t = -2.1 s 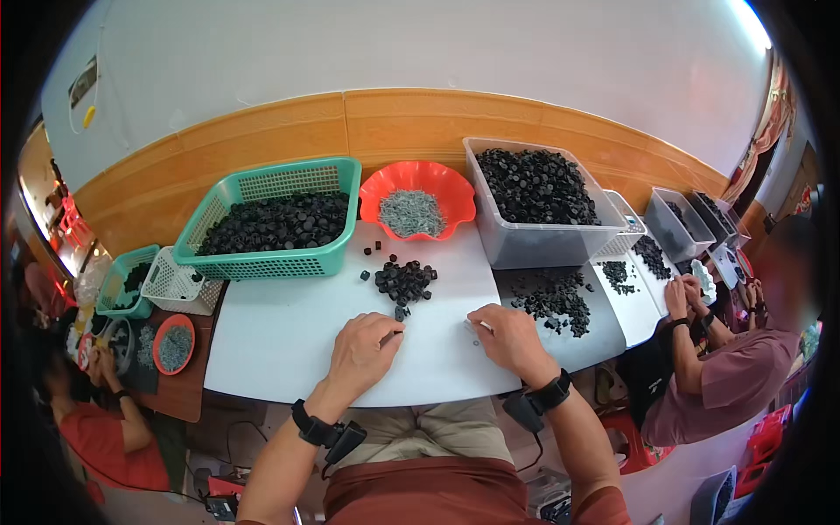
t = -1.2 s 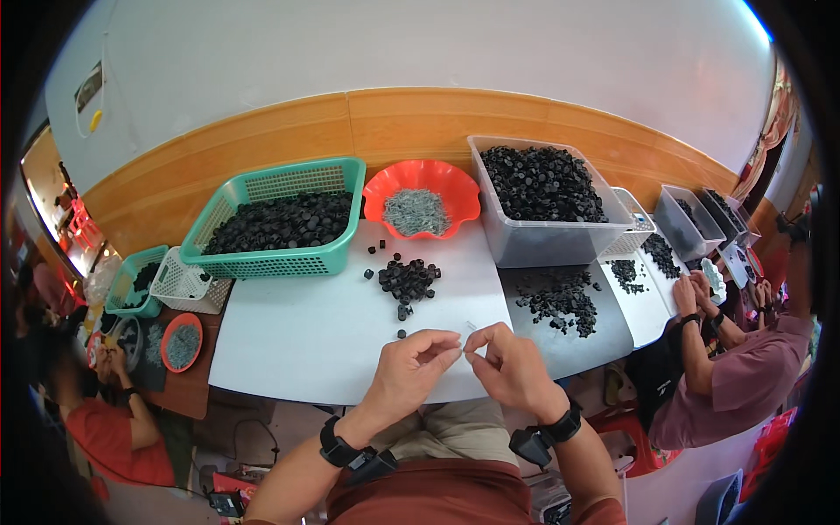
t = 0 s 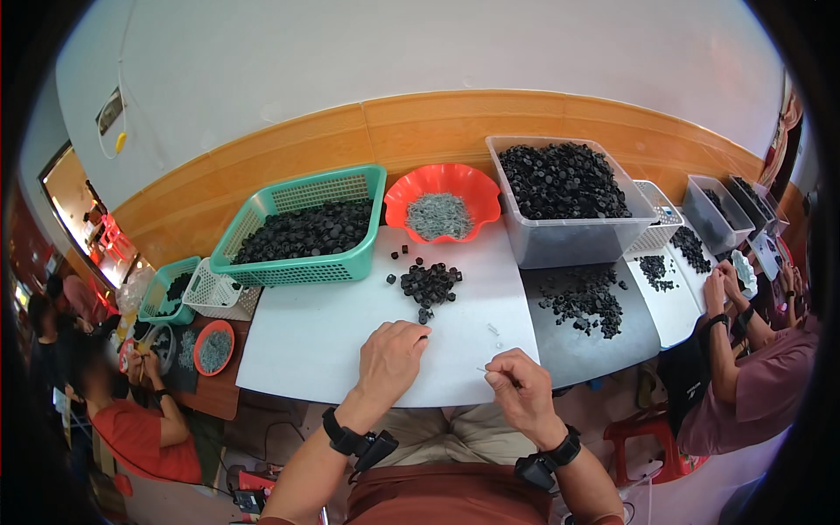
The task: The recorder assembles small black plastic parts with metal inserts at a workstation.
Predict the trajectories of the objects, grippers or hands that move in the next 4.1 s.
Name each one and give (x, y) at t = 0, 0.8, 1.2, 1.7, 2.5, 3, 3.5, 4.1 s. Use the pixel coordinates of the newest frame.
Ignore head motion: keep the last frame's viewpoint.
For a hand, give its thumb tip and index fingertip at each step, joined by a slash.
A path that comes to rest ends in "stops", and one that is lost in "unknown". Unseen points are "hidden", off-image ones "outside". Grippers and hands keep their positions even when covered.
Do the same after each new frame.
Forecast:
small black plastic core: (424, 337) (452, 358) (459, 364) (461, 366) (464, 365) (464, 363) (464, 361) (471, 356)
thin metal pin: (482, 370) (463, 361) (464, 365) hidden hidden hidden hidden (466, 351)
left hand: (424, 344)/(424, 331) (440, 358)/(451, 349) (450, 365)/(458, 356) unknown
right hand: (486, 375)/(489, 370) (468, 366)/(469, 362) (466, 368)/(469, 364) (467, 366)/(467, 365) (458, 379)/(463, 352) (458, 373)/(460, 353) (466, 369)/(466, 351) (468, 364)/(475, 346)

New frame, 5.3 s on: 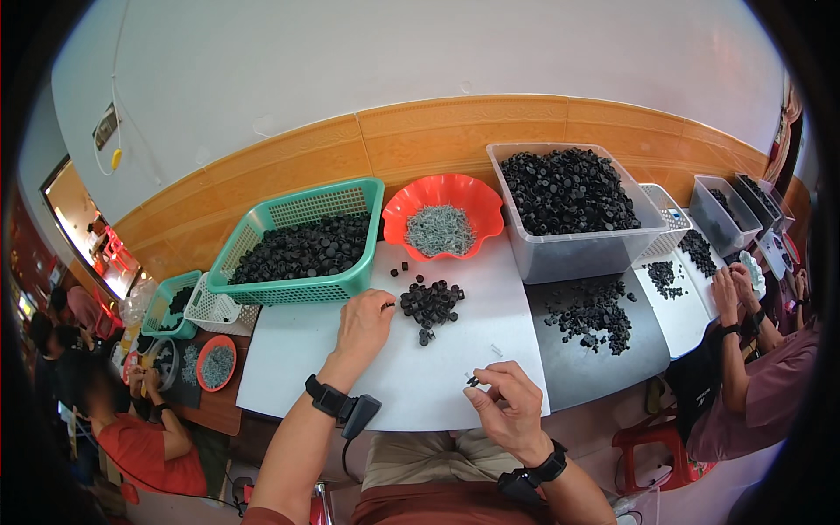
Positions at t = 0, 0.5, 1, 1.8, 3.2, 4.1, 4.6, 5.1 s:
round black plastic cap: (392, 304) (396, 322) (413, 351) (438, 375) (451, 385) (455, 386) stops
left hand: (390, 306)/(391, 300) (392, 327)/(394, 314) (410, 354)/(415, 344) (425, 374)/(437, 362) (440, 386)/(449, 376) (445, 387)/(454, 376) (446, 386)/(454, 375) (451, 392)/(459, 382)
right hand: (467, 392)/(476, 375) (468, 392)/(476, 374) (474, 388)/(477, 373) (462, 393)/(467, 375) (459, 394)/(458, 377) (460, 394)/(463, 377) stops

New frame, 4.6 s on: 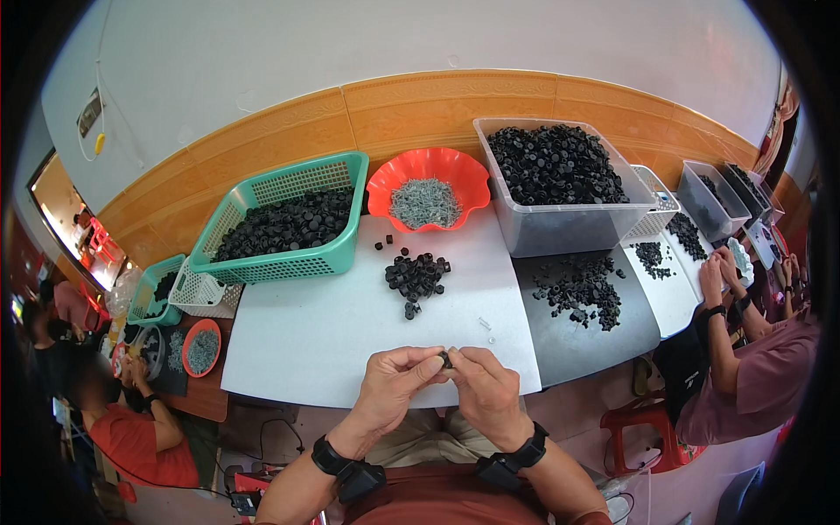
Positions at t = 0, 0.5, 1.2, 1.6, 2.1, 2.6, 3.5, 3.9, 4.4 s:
round black plastic cap: (445, 360) (447, 362) (449, 366) (449, 368) (451, 370) (446, 371) (452, 376) stops
left hand: (434, 361)/(442, 350) (439, 367)/(447, 357) (441, 370)/(451, 359) (440, 372)/(447, 360) (443, 373)/(450, 364) (435, 371)/(435, 357) (444, 378)/(441, 365) stops
right hand: (455, 368)/(450, 350) (454, 371)/(453, 355) (449, 376)/(455, 363) (449, 375)/(455, 362) (449, 375)/(457, 366) (444, 379)/(440, 354) (494, 337)/(489, 325) (496, 326)/(485, 319) (492, 325)/(494, 319)

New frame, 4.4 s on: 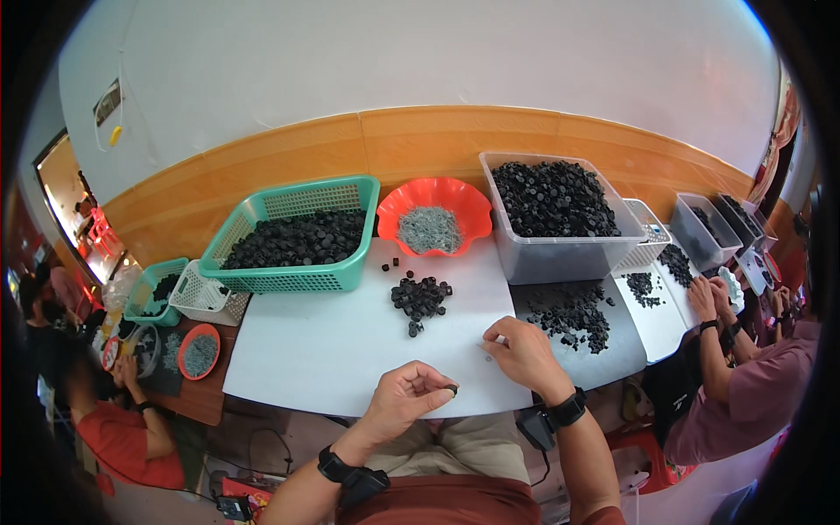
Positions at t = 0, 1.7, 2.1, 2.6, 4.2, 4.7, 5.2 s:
small black plastic core: (413, 332) (413, 332) (417, 330) (416, 333) (439, 372) stops
thin metal pin: (483, 341) (488, 343) (488, 343) (486, 345) (447, 372) hidden hidden
left hand: (447, 395)/(443, 383) (374, 301)/(373, 291) (415, 339)/(411, 327) (411, 341)/(411, 332) (440, 383)/(435, 361) stops
right hand: (489, 345)/(491, 340) (498, 341)/(498, 333) (499, 341)/(498, 333) (498, 341)/(497, 334) (456, 381)/(453, 373) (456, 380)/(448, 372) (460, 380)/(444, 368)

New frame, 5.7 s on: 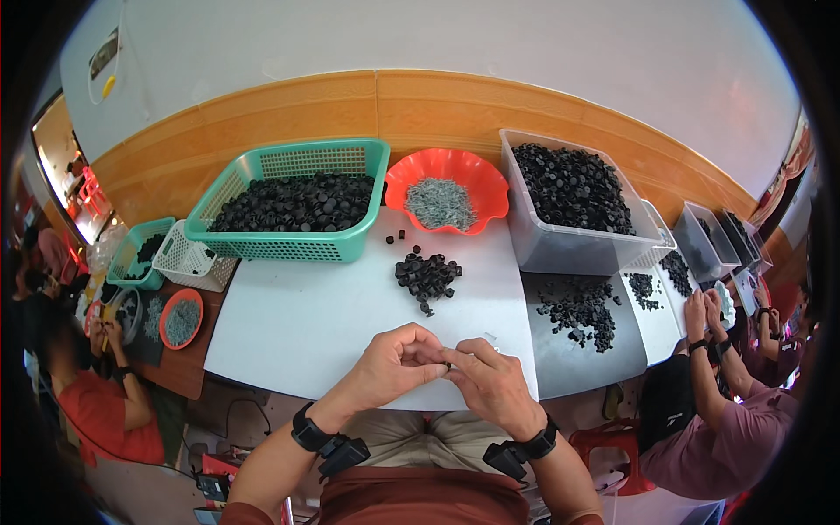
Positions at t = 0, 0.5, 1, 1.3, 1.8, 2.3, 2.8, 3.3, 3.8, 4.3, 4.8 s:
small black plastic core: (450, 366) (452, 354) (453, 355) (458, 351) (469, 347) (467, 348) (467, 350) (470, 347) stops
round black plastic cap: (390, 240) (390, 240) (390, 240) (390, 240) (390, 240) (391, 248) (392, 255) (393, 262) (386, 278) (406, 317) (410, 327)
left hand: (441, 369)/(439, 351) (441, 355)/(447, 344) (439, 349)/(443, 344) (444, 350)/(447, 343) (406, 276)/(402, 261) (392, 243)/(400, 233) (390, 249)/(395, 245) (392, 268)/(394, 256) (386, 286)/(387, 273) (407, 325)/(406, 312) (405, 335)/(408, 324)
right hand: (450, 375)/(444, 352) (447, 371)/(454, 347) (451, 364)/(457, 349) (453, 361)/(462, 343) (469, 353)/(471, 342) (464, 356)/(469, 343) (465, 357)/(469, 344) (469, 354)/(471, 343) stops

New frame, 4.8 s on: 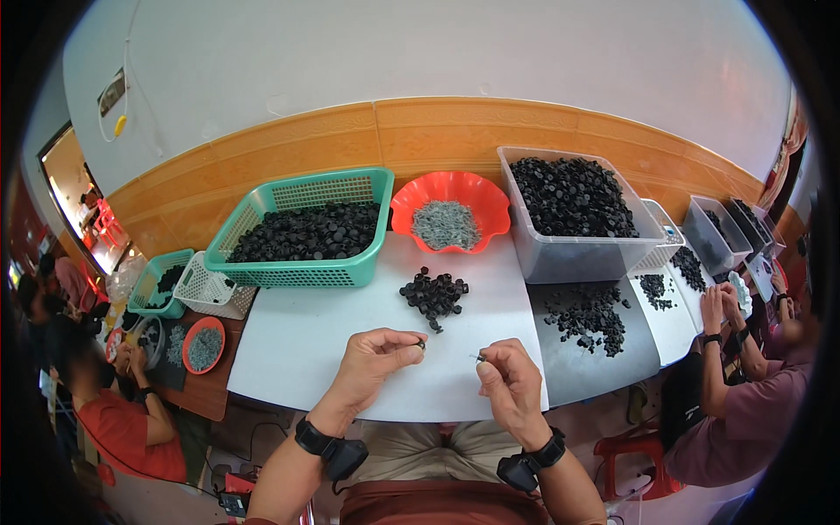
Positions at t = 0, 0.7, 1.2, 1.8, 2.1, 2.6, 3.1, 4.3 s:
small black plastic core: (480, 357) (474, 362) (482, 362) (477, 372) (470, 379) (468, 379) (468, 381) hidden
thin metal pin: (474, 356) (468, 360) (475, 359) (471, 371) (464, 377) hidden hidden hidden
round black plastic cap: (420, 344) (466, 376) (462, 373) (456, 373) (456, 373) (462, 375) (467, 378) (475, 381)
left hand: (415, 352)/(418, 341) (453, 377)/(456, 370) (445, 377)/(456, 366) (438, 375)/(451, 361) (438, 374)/(449, 362) (441, 376)/(452, 364) (447, 380)/(456, 367) (456, 379)/(464, 373)
right hand: (479, 365)/(480, 357) (472, 368)/(478, 354) (479, 369)/(483, 358) (474, 379)/(479, 366) (468, 387)/(474, 370) (468, 390)/(474, 369) (467, 389)/(472, 373) (479, 390)/(480, 374)

